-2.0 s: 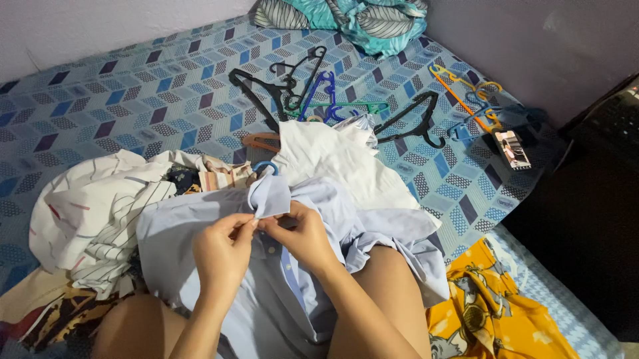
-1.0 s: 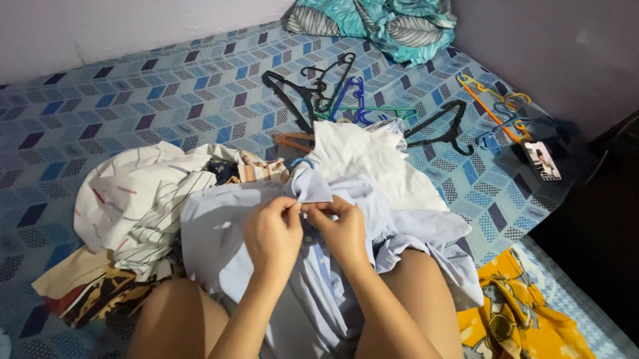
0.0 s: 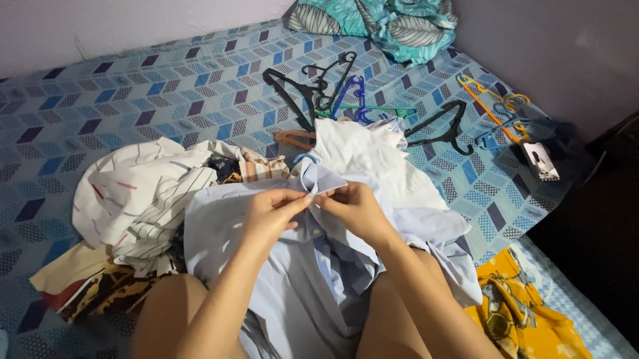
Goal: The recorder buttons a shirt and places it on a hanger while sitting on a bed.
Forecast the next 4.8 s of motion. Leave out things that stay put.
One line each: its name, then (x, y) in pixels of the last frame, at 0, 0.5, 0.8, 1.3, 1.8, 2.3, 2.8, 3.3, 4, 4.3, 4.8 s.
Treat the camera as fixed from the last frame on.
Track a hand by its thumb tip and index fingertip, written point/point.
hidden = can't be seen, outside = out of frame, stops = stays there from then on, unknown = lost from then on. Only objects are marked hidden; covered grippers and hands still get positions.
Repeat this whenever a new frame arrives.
left hand: (307, 199)/(307, 200) (300, 180)/(301, 180) (299, 188)/(294, 185) (317, 217)/(315, 218) (319, 217)/(319, 214) (317, 218)/(317, 216) (320, 214)/(312, 212) (313, 211)/(309, 212) (314, 213)/(307, 205) (300, 211)/(301, 208) (308, 212)/(300, 199)
right hand: (320, 201)/(316, 200) (320, 195)/(315, 190) (324, 212)/(325, 211) (326, 216)/(330, 217) (328, 219)/(328, 222) (326, 221)/(328, 224) (326, 216)/(322, 218) (318, 219)/(318, 222) (323, 218)/(324, 218) (317, 213)/(315, 213) (319, 209)/(316, 212)

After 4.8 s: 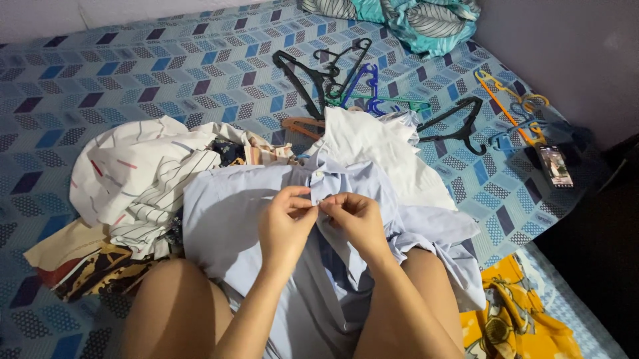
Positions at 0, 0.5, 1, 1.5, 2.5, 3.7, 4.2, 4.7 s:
left hand: (316, 207)/(309, 192) (312, 194)/(304, 185) (320, 226)/(316, 220) (300, 222)/(290, 215) (331, 250)/(328, 252) (329, 247)/(330, 246) (330, 246)/(328, 242) (334, 244)/(331, 242)
right hand: (327, 204)/(324, 207) (332, 202)/(329, 201) (350, 230)/(358, 229) (339, 243)/(344, 237) (338, 254)/(345, 253) (338, 250)/(340, 249) (341, 250)/(335, 252) (350, 246)/(342, 246)

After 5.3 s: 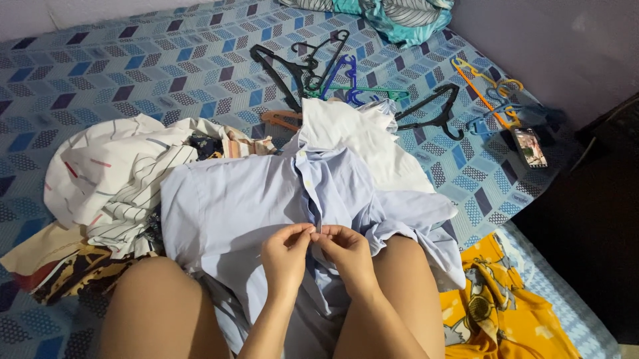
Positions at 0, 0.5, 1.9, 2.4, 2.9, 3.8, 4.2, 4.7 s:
left hand: (308, 230)/(310, 227) (310, 229)/(313, 228) (311, 225)/(310, 221) (311, 223)/(307, 224) (305, 227)/(304, 228) (302, 225)/(304, 226) (306, 217)/(306, 219) (297, 181)/(292, 177)
right hand: (318, 236)/(315, 233) (324, 232)/(321, 234) (327, 233)/(320, 229) (319, 231)/(317, 229) (314, 234)/(314, 232) (317, 227)/(314, 228) (324, 222)/(318, 225) (329, 222)/(332, 220)

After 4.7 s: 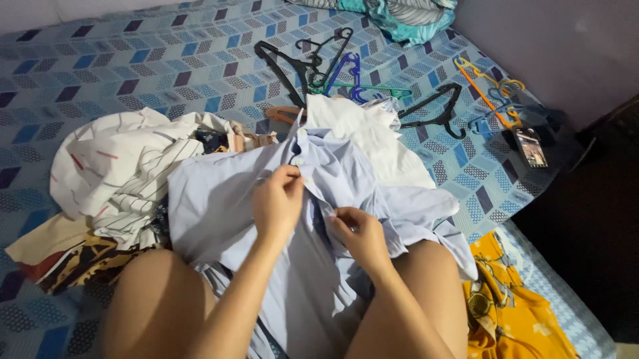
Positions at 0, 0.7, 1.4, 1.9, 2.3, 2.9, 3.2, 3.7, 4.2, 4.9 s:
left hand: (303, 178)/(298, 175) (306, 227)/(301, 222) (327, 233)/(323, 229) (331, 232)/(329, 233) (332, 230)/(328, 231) (330, 226)/(328, 226) (331, 226)/(328, 227) (329, 224)/(325, 229) (330, 223)/(324, 222) (324, 224)/(324, 222)
right hand: (333, 219)/(336, 217) (337, 241)/(337, 241) (336, 232)/(339, 239) (338, 237)/(341, 237) (338, 235)/(337, 238) (345, 230)/(336, 230) (339, 230)/(335, 231) (334, 232)/(335, 232) (334, 231)/(333, 231) (329, 235)/(332, 230)

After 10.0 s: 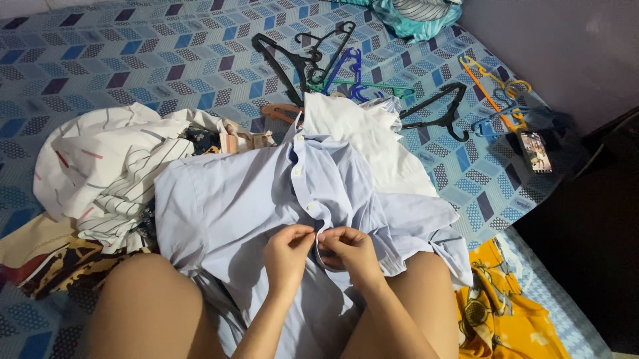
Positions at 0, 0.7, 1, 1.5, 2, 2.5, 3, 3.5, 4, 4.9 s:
light blue button-up shirt: (302, 216) (300, 217) (298, 217) (299, 218) (298, 220) (301, 221) (298, 225) (302, 230) (298, 226) (287, 222)
left hand: (311, 234)/(309, 229) (315, 229)/(309, 237) (312, 226)/(307, 236) (317, 236)/(313, 230) (306, 242)/(303, 237) (306, 228)/(304, 228) (319, 273)/(301, 257) (288, 258)/(298, 257) (290, 248)/(290, 232) (282, 240)/(278, 236)
right hand: (327, 235)/(324, 238) (319, 240)/(319, 239) (321, 237)/(317, 237) (327, 233)/(323, 236) (323, 245)/(320, 246) (323, 262)/(328, 257) (355, 265)/(351, 255) (359, 257)/(354, 248) (329, 249)/(323, 243) (299, 238)/(307, 243)

